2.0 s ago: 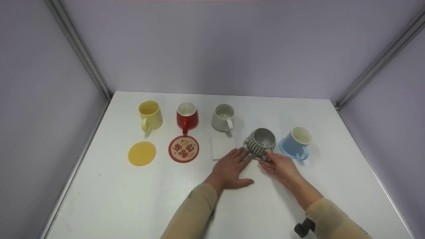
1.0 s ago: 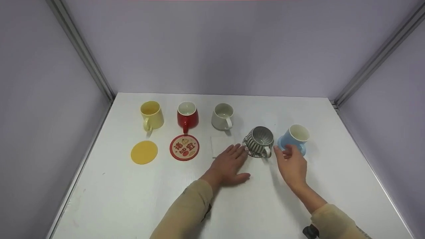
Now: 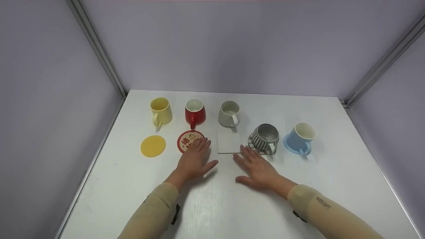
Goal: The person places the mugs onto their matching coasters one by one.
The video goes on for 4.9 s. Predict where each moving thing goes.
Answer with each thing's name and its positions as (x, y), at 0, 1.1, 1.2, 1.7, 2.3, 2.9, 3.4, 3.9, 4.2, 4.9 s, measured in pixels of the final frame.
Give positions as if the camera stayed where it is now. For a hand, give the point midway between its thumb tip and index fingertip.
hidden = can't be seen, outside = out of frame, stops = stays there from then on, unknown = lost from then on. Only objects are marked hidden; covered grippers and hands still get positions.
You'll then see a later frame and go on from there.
left hand: (213, 151) (220, 132) (221, 130) (223, 121) (229, 119) (232, 119) (236, 118) (236, 120) stops

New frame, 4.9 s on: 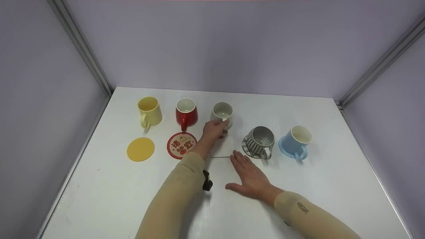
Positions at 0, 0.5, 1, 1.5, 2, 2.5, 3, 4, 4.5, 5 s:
light grey mug: (222, 115) (222, 115) (222, 115) (222, 115) (220, 115) (218, 119) (220, 125) (224, 134) stops
left hand: (227, 123) (226, 126) (226, 127) (226, 129) (224, 129) (222, 134) (223, 141) (227, 150) stops

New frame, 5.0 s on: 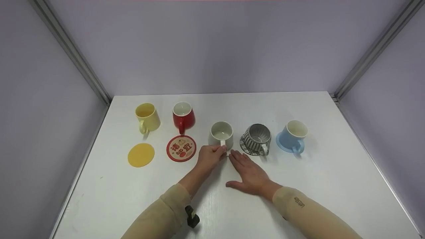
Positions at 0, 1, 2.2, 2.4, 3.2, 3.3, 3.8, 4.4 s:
left hand: (225, 152) (225, 150) (224, 152) (223, 150) (198, 139) (194, 136) (181, 127) (172, 120)
right hand: (228, 169) (228, 169) (228, 170) (228, 170) (227, 170) (227, 171) (213, 183) (191, 177)

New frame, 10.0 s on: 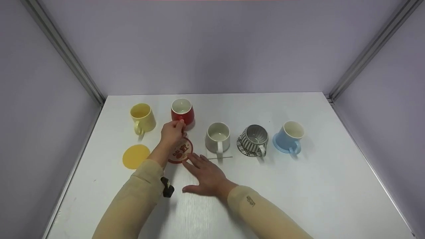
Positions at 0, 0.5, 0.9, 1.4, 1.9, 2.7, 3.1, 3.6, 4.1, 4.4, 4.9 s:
red mug with white inside: (183, 113) (184, 114) (183, 116) (179, 119) (178, 122) (176, 128) (175, 132) (175, 134) (175, 136) stops
left hand: (182, 124) (184, 127) (183, 129) (180, 133) (177, 136) (177, 143) (176, 146) (177, 149) stops

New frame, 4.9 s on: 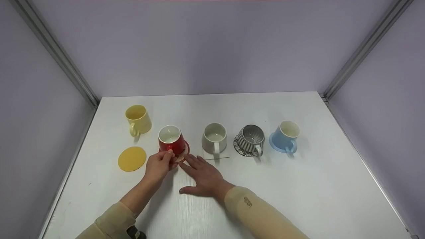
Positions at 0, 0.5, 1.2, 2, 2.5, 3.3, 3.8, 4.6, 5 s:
left hand: (173, 154) (173, 154) (173, 155) (174, 157) (174, 158) (175, 159) (175, 159) (174, 158) (156, 147)

